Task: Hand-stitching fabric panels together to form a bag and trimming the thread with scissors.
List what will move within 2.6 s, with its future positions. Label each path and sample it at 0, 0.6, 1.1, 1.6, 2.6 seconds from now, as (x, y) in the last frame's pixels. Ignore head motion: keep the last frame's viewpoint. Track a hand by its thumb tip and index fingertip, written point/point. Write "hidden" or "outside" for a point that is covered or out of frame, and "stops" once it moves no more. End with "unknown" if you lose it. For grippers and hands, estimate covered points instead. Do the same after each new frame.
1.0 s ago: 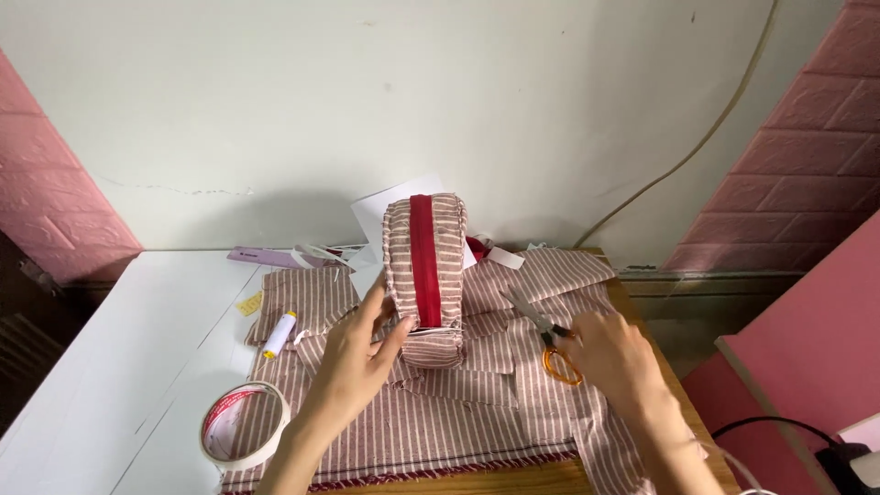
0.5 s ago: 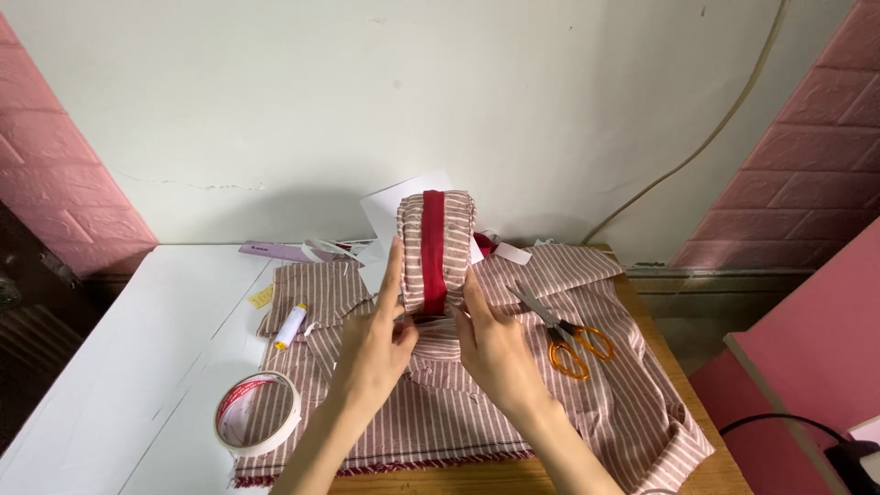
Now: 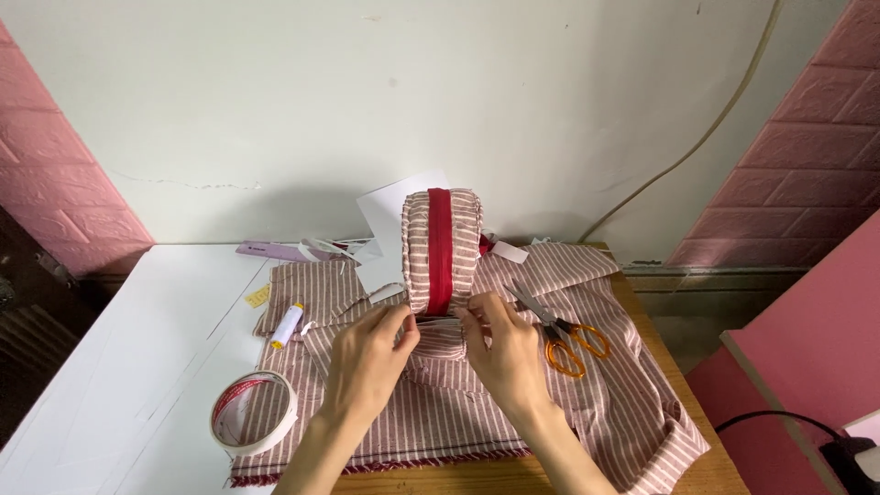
striped fabric bag with red zipper: (440, 272) (431, 270) (433, 269) (440, 261) (495, 226)
left hand: (407, 324)/(410, 315) (403, 319)/(398, 302) (404, 324)/(402, 311) (428, 323)/(400, 277) (438, 283)/(416, 212)
right hand: (468, 315)/(471, 314) (457, 328)/(464, 321) (470, 323)/(465, 320) (466, 309)/(468, 313) (553, 245)/(550, 231)

